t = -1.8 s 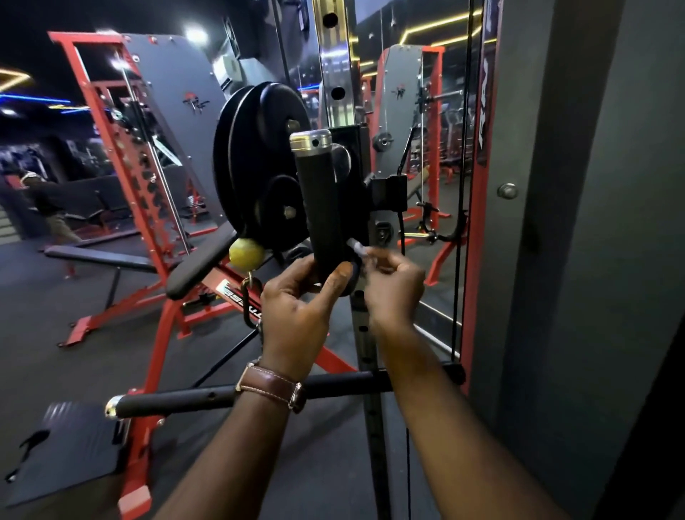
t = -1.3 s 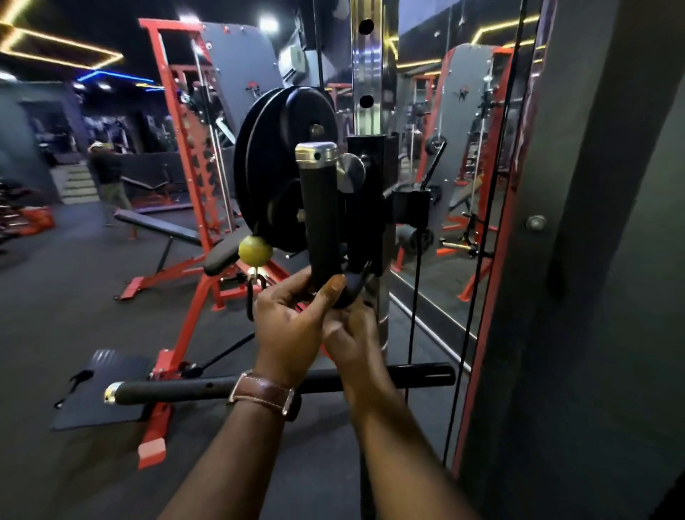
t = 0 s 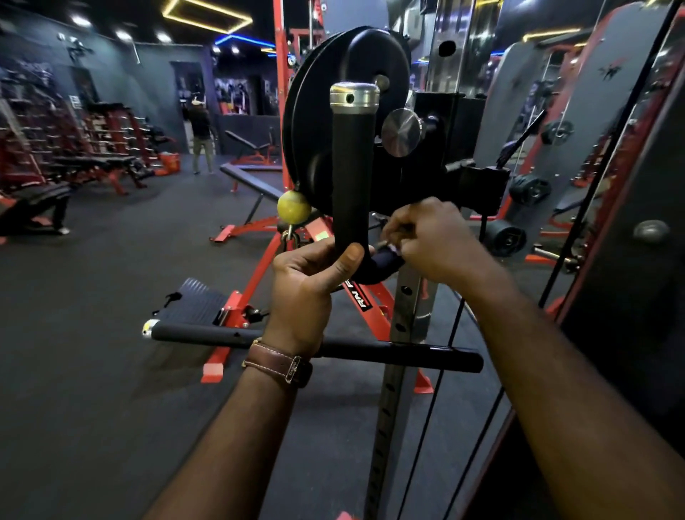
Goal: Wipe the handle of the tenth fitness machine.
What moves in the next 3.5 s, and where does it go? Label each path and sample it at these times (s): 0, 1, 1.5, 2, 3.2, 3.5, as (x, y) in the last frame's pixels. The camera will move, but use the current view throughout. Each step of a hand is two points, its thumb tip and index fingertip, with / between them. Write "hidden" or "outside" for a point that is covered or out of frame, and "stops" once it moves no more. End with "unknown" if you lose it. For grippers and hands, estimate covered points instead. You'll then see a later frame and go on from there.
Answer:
small crumpled white wipe: (390, 248) (397, 265) (400, 273) (390, 254) (391, 270) (391, 274)
right hand: (398, 239)/(383, 239) (382, 272)/(383, 258) (389, 285)/(396, 272) (393, 268)/(397, 259) (389, 254)/(373, 237) (385, 276)/(389, 276)

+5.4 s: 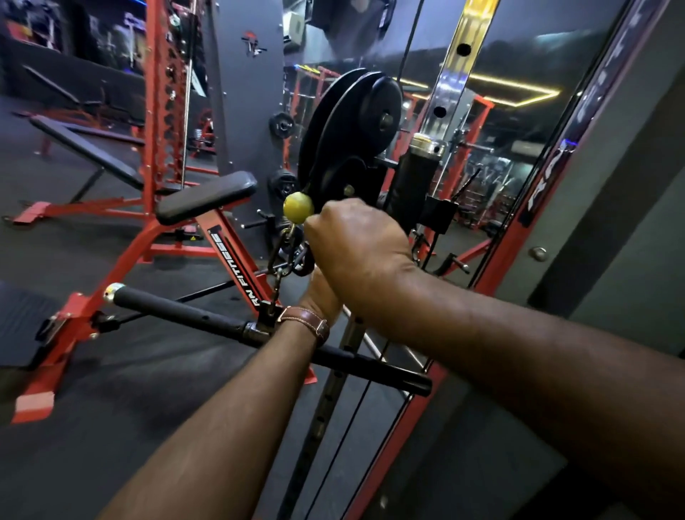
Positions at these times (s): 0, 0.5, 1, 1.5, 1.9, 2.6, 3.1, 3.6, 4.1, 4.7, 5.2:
small crumpled white wipe: hidden hidden (398, 190) (425, 197) (417, 192) (410, 228) (408, 210) (441, 160) (436, 156) (387, 205) (392, 186)

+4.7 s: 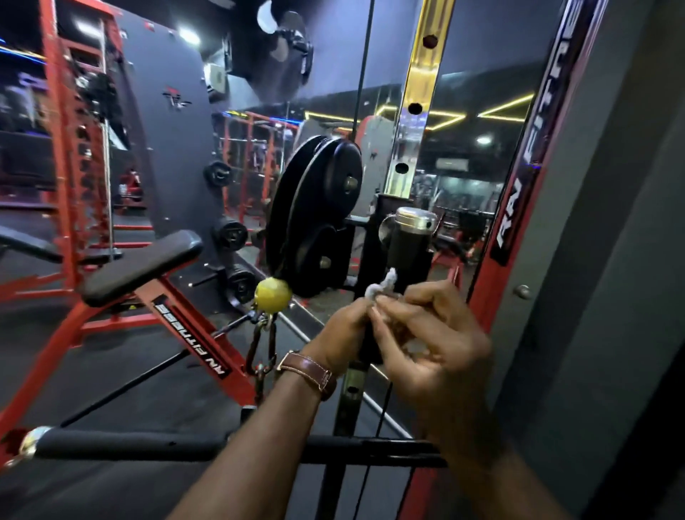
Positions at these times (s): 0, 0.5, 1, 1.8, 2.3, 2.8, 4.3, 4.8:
small crumpled white wipe: (381, 286) (381, 262) (380, 262) (385, 236) (431, 241) (405, 198) (420, 284) (392, 358)
left hand: (392, 302)/(406, 321) (392, 316)/(390, 343) (390, 314)/(387, 345) (392, 310)/(395, 347) (397, 309)/(404, 346) (377, 296)/(404, 340) (365, 318)/(399, 303) (372, 335)/(380, 322)
right hand: (385, 300)/(391, 290) (386, 280)/(389, 281) (389, 265)/(392, 252) (402, 243)/(382, 227) (422, 253)/(423, 244) (415, 217)/(395, 210) (413, 293)/(431, 279) (390, 370)/(396, 358)

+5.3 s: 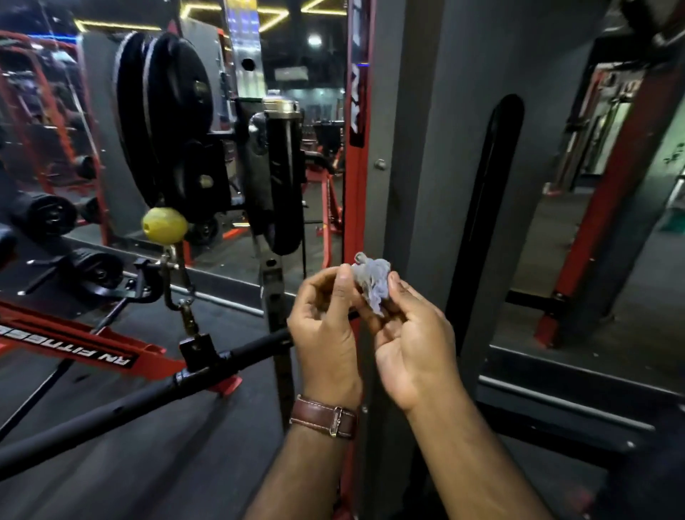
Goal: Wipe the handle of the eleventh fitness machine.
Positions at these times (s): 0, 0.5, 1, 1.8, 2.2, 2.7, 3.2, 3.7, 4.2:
small crumpled white wipe: (371, 280) outside hidden hidden hidden hidden hidden hidden hidden
left hand: (348, 272)/(345, 274) outside unknown
right hand: (384, 277)/(365, 270) outside unknown

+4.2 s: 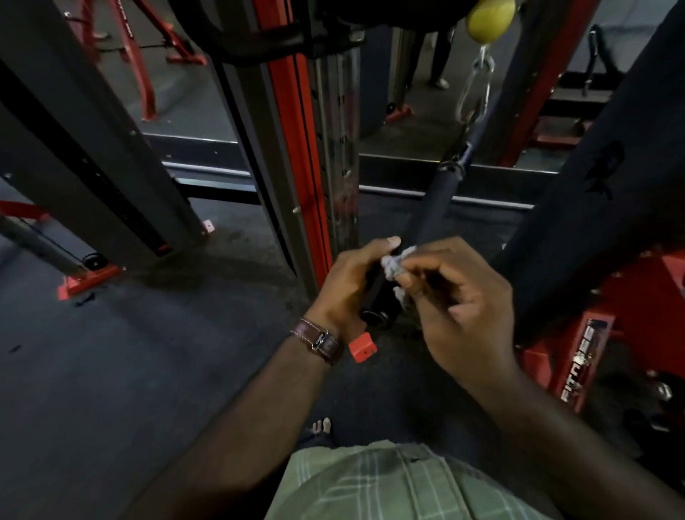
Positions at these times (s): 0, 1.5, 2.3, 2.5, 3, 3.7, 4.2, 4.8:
small crumpled white wipe: (396, 269) (471, 338) (495, 349) (478, 297) (467, 285) (469, 300) (463, 262) (442, 268)
black straight bar cable handle: (449, 177) (457, 180) (461, 172) (467, 174) (463, 176) (462, 179) (458, 180) (451, 183)
left hand: (398, 236)/(418, 257) (495, 238)/(488, 238) (515, 210)/(491, 216) (516, 218)/(491, 220) (508, 221)/(487, 222) (461, 164)/(486, 204) (461, 175)/(469, 199) (456, 182)/(464, 209)
right hand: (406, 274)/(404, 267) (482, 331)/(478, 328) (509, 327)/(512, 327) (489, 292)/(476, 298) (487, 282)/(476, 284) (470, 305)/(469, 302) (461, 279)/(464, 266) (433, 229)/(427, 221)

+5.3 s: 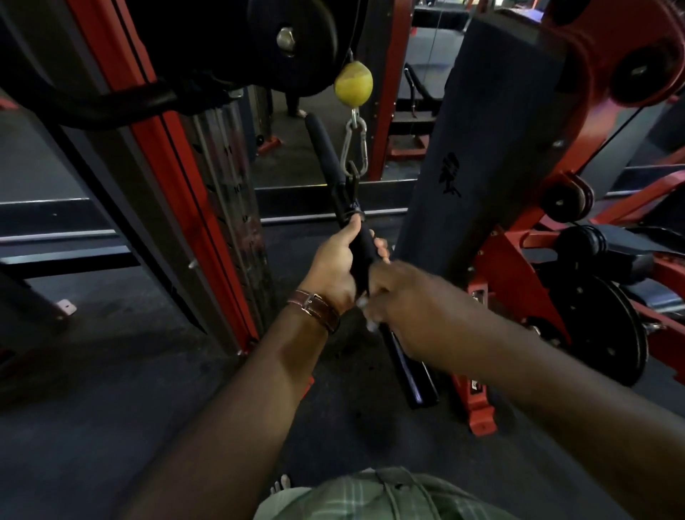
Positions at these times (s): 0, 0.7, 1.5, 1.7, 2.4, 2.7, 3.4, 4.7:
small crumpled white wipe: (367, 310) (390, 258) (369, 242) (377, 266) (367, 259) (370, 269) (345, 250) (369, 237)
left hand: (364, 221)/(376, 239) (363, 216)/(376, 236) (359, 215)/(379, 233) (353, 218)/(378, 236) (354, 218)/(378, 231) (360, 215)/(377, 232) (301, 222)/(371, 238) (370, 274)/(395, 294)
right hand: (371, 309)/(358, 307) (388, 277)/(385, 263) (384, 253)/(380, 242) (385, 278)/(384, 266) (376, 255)/(370, 247) (381, 273)/(373, 265) (349, 250)/(349, 246) (374, 242)/(369, 240)

